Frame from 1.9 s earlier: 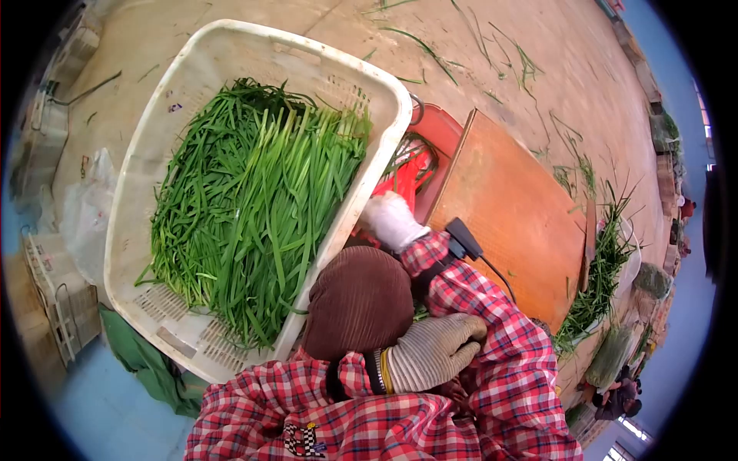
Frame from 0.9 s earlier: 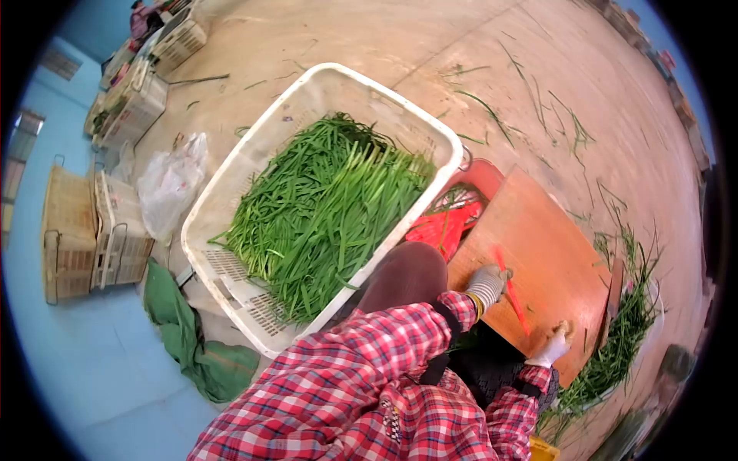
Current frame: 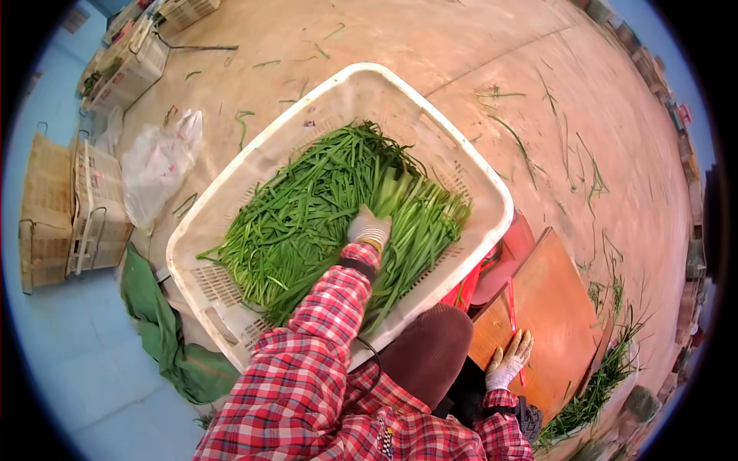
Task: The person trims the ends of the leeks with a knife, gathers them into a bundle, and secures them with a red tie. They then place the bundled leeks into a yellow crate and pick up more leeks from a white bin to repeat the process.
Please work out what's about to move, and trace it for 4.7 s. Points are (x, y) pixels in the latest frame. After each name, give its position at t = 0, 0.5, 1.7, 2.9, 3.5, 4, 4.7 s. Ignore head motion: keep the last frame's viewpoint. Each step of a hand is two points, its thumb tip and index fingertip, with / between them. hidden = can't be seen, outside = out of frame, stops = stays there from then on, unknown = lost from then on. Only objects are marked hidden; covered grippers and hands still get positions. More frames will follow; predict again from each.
bunch of green leeks: (409, 230) (416, 236) (422, 232) (412, 227) (428, 258) (406, 244) (409, 227)
left hand: (390, 216)/(367, 209) (408, 215)/(384, 207) (425, 238)/(421, 216) (439, 268)/(424, 223) (459, 195)/(454, 188) outside (451, 236)/(440, 204)
right hand: (500, 345)/(521, 330) (500, 345)/(522, 329) (510, 301)/(533, 272) (447, 204)/(474, 180) (453, 216)/(472, 192) (458, 214)/(471, 192) (448, 234)/(466, 194)

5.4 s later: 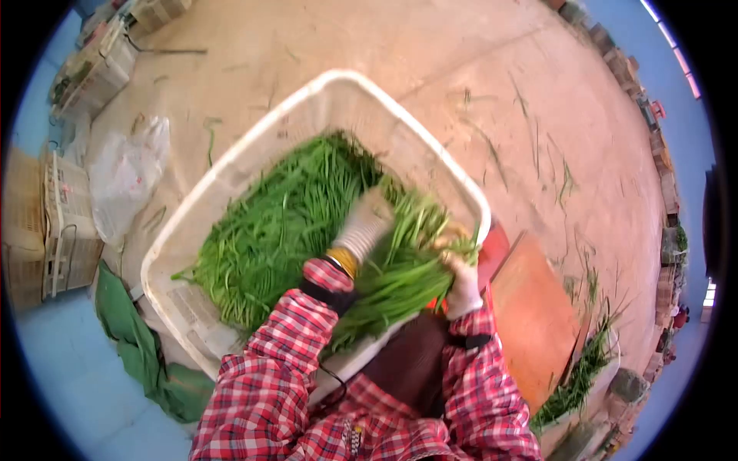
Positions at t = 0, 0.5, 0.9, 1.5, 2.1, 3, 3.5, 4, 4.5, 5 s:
bunch of green leeks: (409, 282) (477, 398) (492, 455) outside outside (501, 437) (581, 425) (584, 374) (552, 363) (548, 364)
cleaver knife: (581, 340) (581, 340) (581, 340) (581, 340) (581, 340) (581, 340) (575, 342) (569, 434) (560, 406) (564, 391)
left hand: (390, 208)/(384, 192) (403, 255)/(405, 219) (470, 260)/(462, 228) outside (546, 451)/(533, 453) (506, 443)/(504, 428) (576, 434)/(576, 420) (573, 388)/(593, 372) (546, 378)/(561, 364) (547, 375)/(560, 363)
right hand: (443, 255)/(450, 228) (546, 396)/(569, 325) (608, 454)/(641, 393) (564, 460)/(576, 439) outside/(571, 438) (566, 427)/(568, 412) (559, 364)/(566, 365) (550, 442)/(553, 441) (535, 431)/(542, 427) (543, 414)/(546, 411)

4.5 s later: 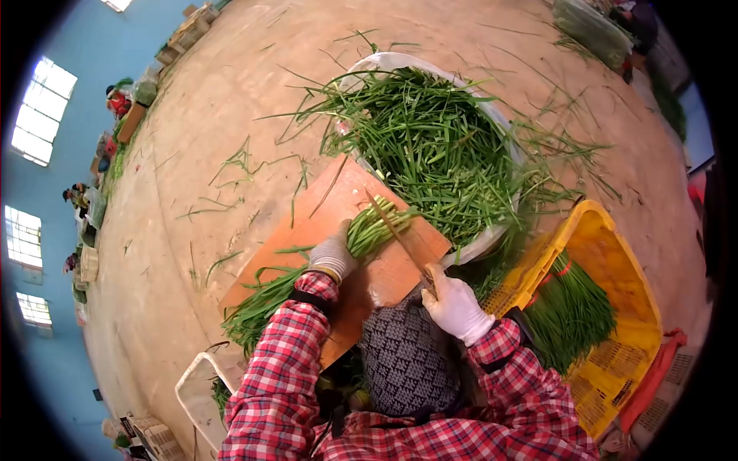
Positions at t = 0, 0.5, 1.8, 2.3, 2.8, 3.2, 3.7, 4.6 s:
bunch of green leeks: (323, 263) (327, 267) (197, 242) (119, 360) outside (203, 460) (299, 444) outside
cleaver knife: (393, 233) (377, 218) (342, 187) (413, 177) (378, 217) stops
left hand: (358, 254)/(347, 220) (351, 255)/(346, 223) (195, 177)/(172, 142) unknown
right hand: (426, 288)/(432, 262) (406, 262)/(412, 246) (362, 226)/(359, 205) (410, 223)/(419, 199) (347, 283)/(331, 268) (401, 276)/(400, 264) (267, 445)/(249, 399) outside

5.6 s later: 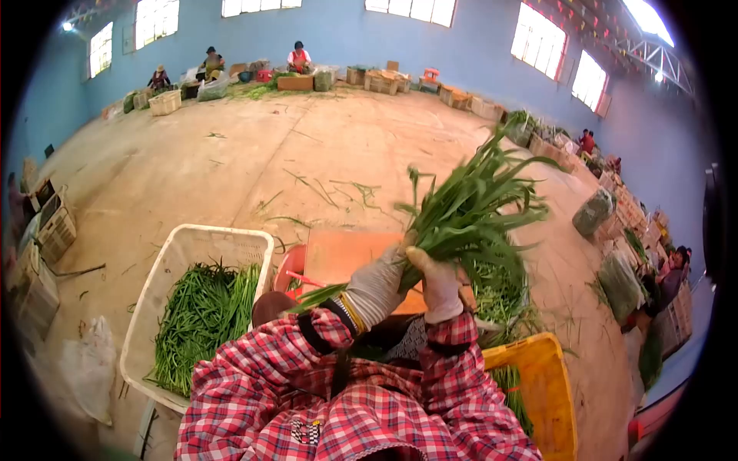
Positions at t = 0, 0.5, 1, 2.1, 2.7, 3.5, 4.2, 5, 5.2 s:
bunch of green leeks: (432, 244) (397, 223) (402, 239) (273, 253) (269, 250) (262, 253) (255, 250) (244, 254) (242, 252)
left hand: (409, 278)/(409, 234) (401, 253)/(407, 216) (379, 268)/(391, 233) (240, 182)/(259, 166) (246, 186)/(259, 172) (242, 191)/(249, 190) (224, 189)/(232, 191) (212, 193)/(218, 198) (206, 194)/(215, 199)
right hand: (410, 248)/(409, 234) (379, 225)/(396, 179) (393, 207)/(388, 182) (430, 289)/(424, 278) (365, 305)/(356, 288) (380, 309)/(378, 304) (346, 302)/(344, 290) (376, 309)/(376, 306) (391, 340)/(388, 314)

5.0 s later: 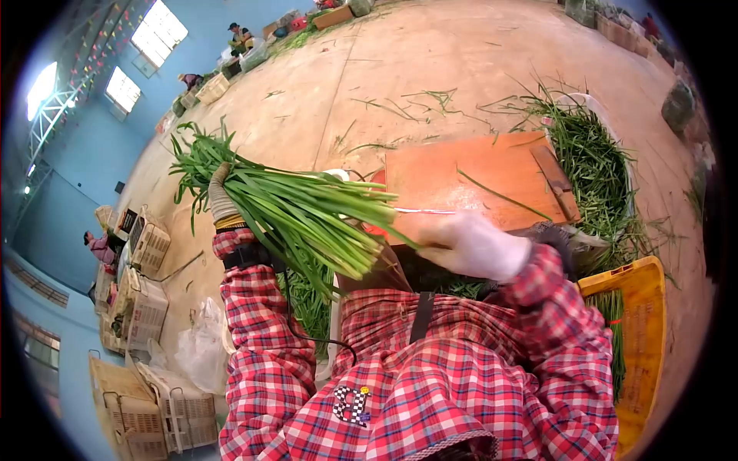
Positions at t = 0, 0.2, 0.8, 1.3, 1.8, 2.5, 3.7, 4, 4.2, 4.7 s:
bunch of green leeks: (283, 207) (282, 205) (285, 212) (294, 220) (301, 224) (284, 236) (273, 236) (279, 237) (285, 236) (284, 222)
left hand: (227, 162)/(236, 162) (223, 164)/(236, 164) (219, 175)/(238, 171) (226, 174)/(239, 172) (236, 182)/(253, 178) (210, 185)/(228, 162) (197, 197)/(210, 161) (204, 195)/(217, 161) (204, 190)/(215, 164) (216, 182)/(231, 164)
right hand: (425, 249)/(427, 244) (460, 284)/(456, 247) (479, 272)/(472, 264) (412, 241)/(414, 240) (378, 225)/(364, 210) (437, 243)/(433, 240) (393, 262)/(397, 251) (462, 262)/(465, 260) (496, 264)/(496, 253) (371, 269)/(358, 228)

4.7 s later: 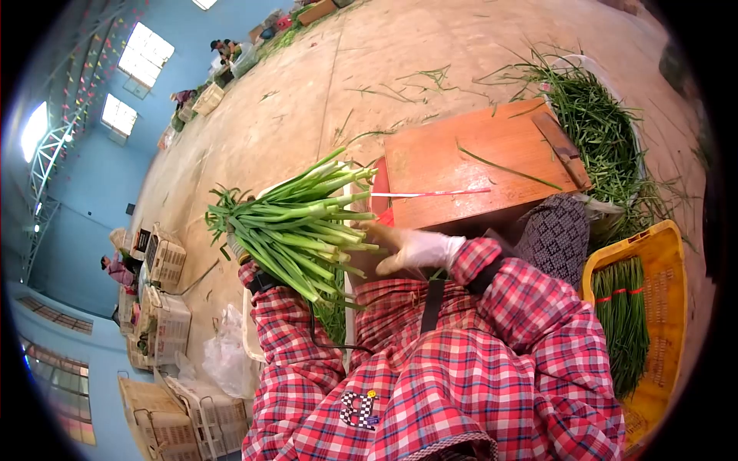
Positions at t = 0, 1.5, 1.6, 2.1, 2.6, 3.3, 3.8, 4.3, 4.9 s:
bunch of green leeks: (288, 228) (295, 202) (297, 203) (291, 187) (286, 191) (287, 203) (294, 213) (309, 222) (285, 215)
left hand: (216, 201)/(227, 180) (229, 212)/(248, 204) (229, 212)/(247, 201) (225, 209)/(239, 197) (218, 213)/(228, 200) (221, 220)/(234, 202) (231, 225)/(243, 211) (248, 225)/(258, 217) (224, 204)/(235, 197)
right hand: (377, 267)/(360, 226) (388, 241)/(378, 211) (372, 235)/(364, 210) (362, 311)/(341, 279) (378, 284)/(375, 280) (450, 269)/(452, 266) (367, 185)/(367, 174) (399, 181)/(402, 185) (348, 195)/(333, 138)

